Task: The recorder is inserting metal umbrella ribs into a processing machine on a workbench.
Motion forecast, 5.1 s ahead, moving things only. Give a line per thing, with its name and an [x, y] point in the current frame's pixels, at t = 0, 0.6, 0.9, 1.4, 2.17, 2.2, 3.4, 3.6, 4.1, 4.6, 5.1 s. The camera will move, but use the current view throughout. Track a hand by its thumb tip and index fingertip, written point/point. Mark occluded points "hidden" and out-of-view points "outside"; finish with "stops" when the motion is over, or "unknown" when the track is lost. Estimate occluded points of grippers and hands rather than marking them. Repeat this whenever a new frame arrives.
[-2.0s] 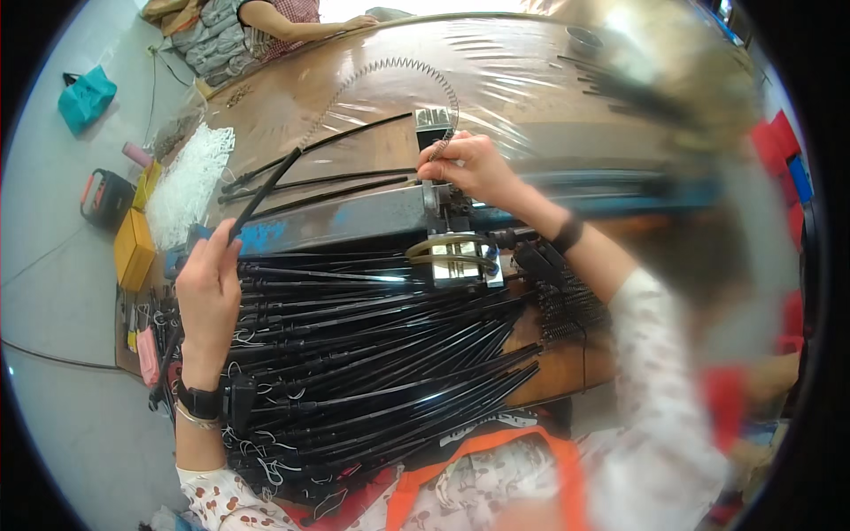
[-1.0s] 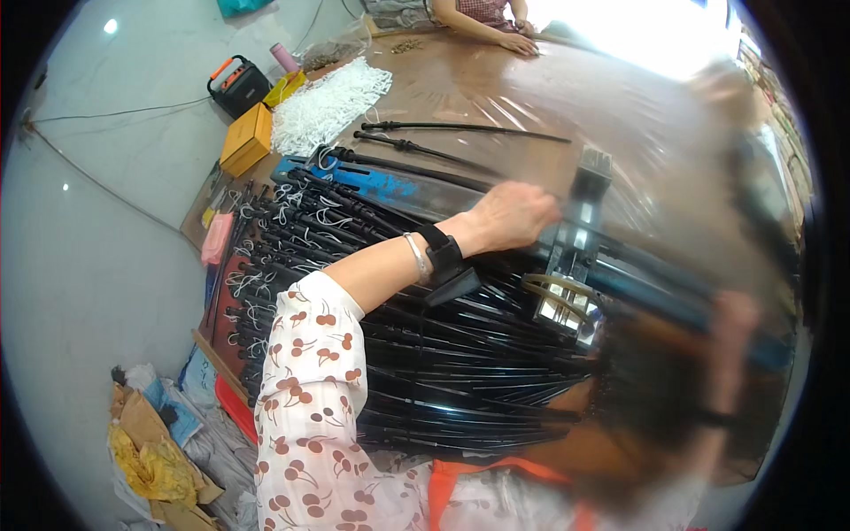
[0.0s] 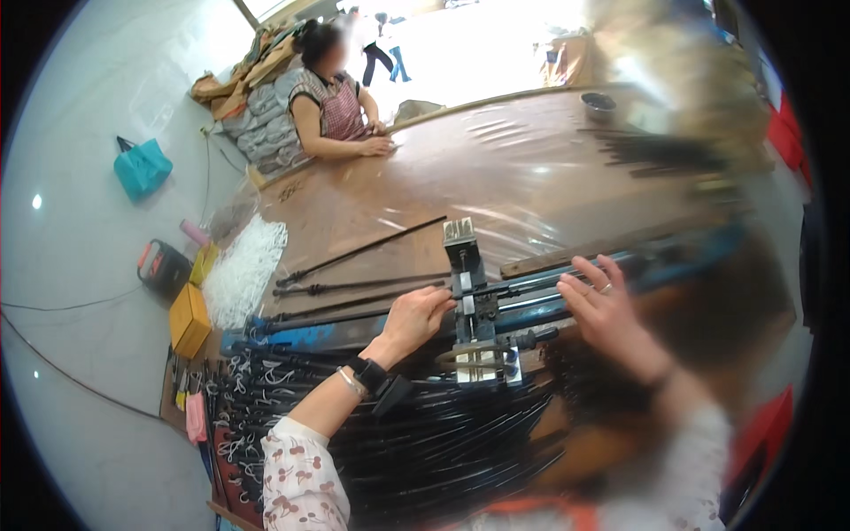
black umbrella shaft: [361, 315] [331, 321] [373, 294] [342, 330] [375, 284] [374, 285] hidden hidden hidden hidden hidden
black umbrella shaft: hidden hidden hidden hidden hidden hidden [472, 399] [490, 399] [490, 320] [430, 333] [329, 286]
long coil spring: hidden hidden hidden hidden hidden hidden [644, 350] [661, 349] [639, 323] [595, 325] [536, 242]
left hand: [451, 306]/[442, 306] [447, 307]/[442, 303] [454, 301]/[446, 298] [434, 302]/[428, 304] [372, 282]/[376, 272] [376, 279]/[380, 270] [456, 410]/[479, 390] [471, 411]/[496, 390] [519, 326]/[537, 310] [471, 330]/[499, 312] [337, 287]/[342, 274]
right hand: [578, 301]/[565, 285] [588, 261]/[578, 257] [592, 271]/[580, 262] [554, 342]/[553, 324] [563, 390]/[564, 376] [569, 385]/[571, 373] [546, 396]/[546, 387] [554, 404]/[557, 385] [613, 320]/[629, 280] [574, 336]/[582, 299] [603, 298]/[599, 284]

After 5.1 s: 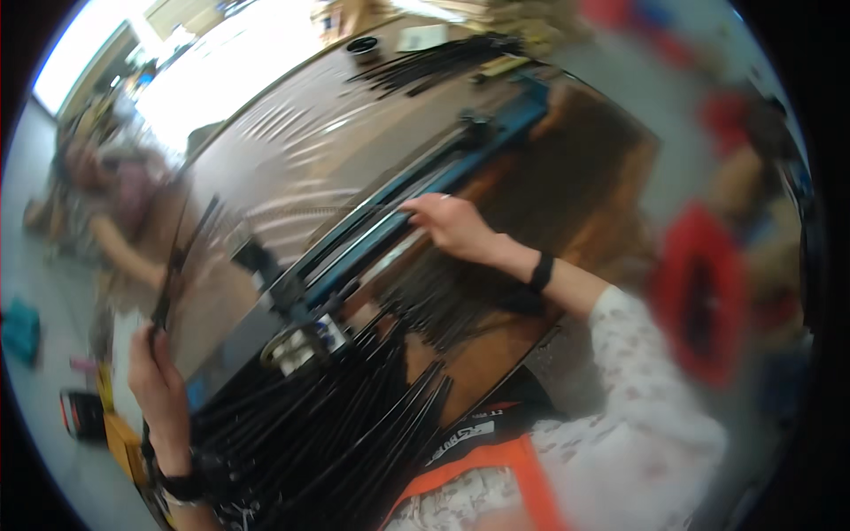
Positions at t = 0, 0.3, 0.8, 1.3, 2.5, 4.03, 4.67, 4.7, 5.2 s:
black umbrella shaft: [155, 339] [149, 366] [176, 411] [222, 342] [232, 350] hidden [217, 307] stops
long coil spring: [312, 202] [207, 132] [193, 257] hidden hidden hidden hidden hidden hidden
left hand: [161, 335]/[159, 323] [136, 373]/[126, 355] [169, 395]/[158, 380] [269, 294]/[265, 296] [270, 297]/[267, 301] [349, 239]/[383, 211] [294, 379]/[296, 370] [299, 377]/[303, 366] [271, 398]/[274, 377]
right hand: [408, 216]/[396, 206] [264, 272]/[267, 271] [295, 248]/[297, 249] [463, 138]/[463, 134] [390, 286]/[376, 269] [365, 313]/[366, 308] [398, 279]/[388, 271] [403, 279]/[394, 272] [429, 307]/[419, 300]

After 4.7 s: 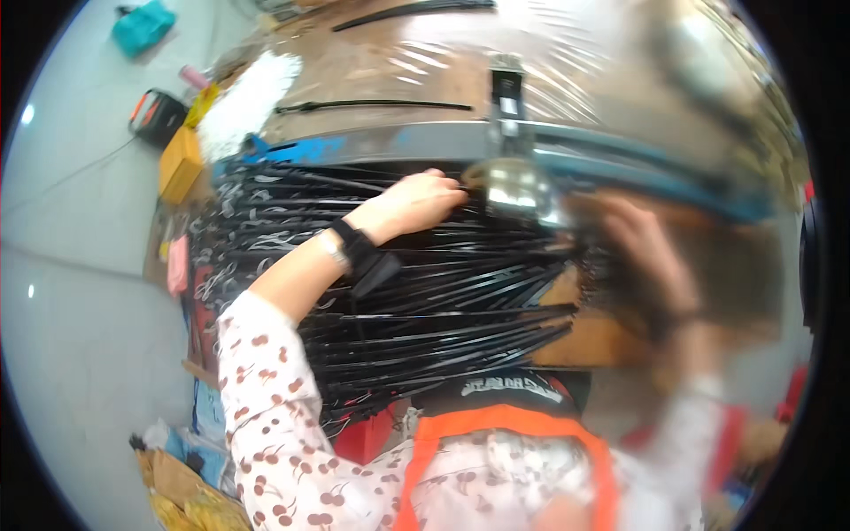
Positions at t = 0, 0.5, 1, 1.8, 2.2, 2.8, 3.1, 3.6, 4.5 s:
black umbrella shaft: hidden [389, 192] [434, 168] [527, 124] [496, 113] [365, 44] [291, 88] [279, 134] [354, 123]
long coil spring: hidden [657, 257] [677, 274] [668, 212] [663, 195] [584, 63] outside [434, 23] hidden
left hand: [434, 212]/[446, 206] [402, 208]/[423, 193] [476, 233]/[497, 216] [560, 150]/[586, 144] [521, 128]/[534, 129] [383, 40]/[398, 20] [303, 82]/[313, 51] [300, 125]/[304, 100] [480, 123]/[467, 125]
right hand: [602, 217]/[594, 205] [594, 256]/[588, 243] [586, 264]/[579, 250] [656, 197]/[682, 160] [623, 189]/[641, 158] [648, 178]/[643, 162] [510, 88]/[506, 90] [462, 110]/[465, 105] [682, 170]/[681, 165]

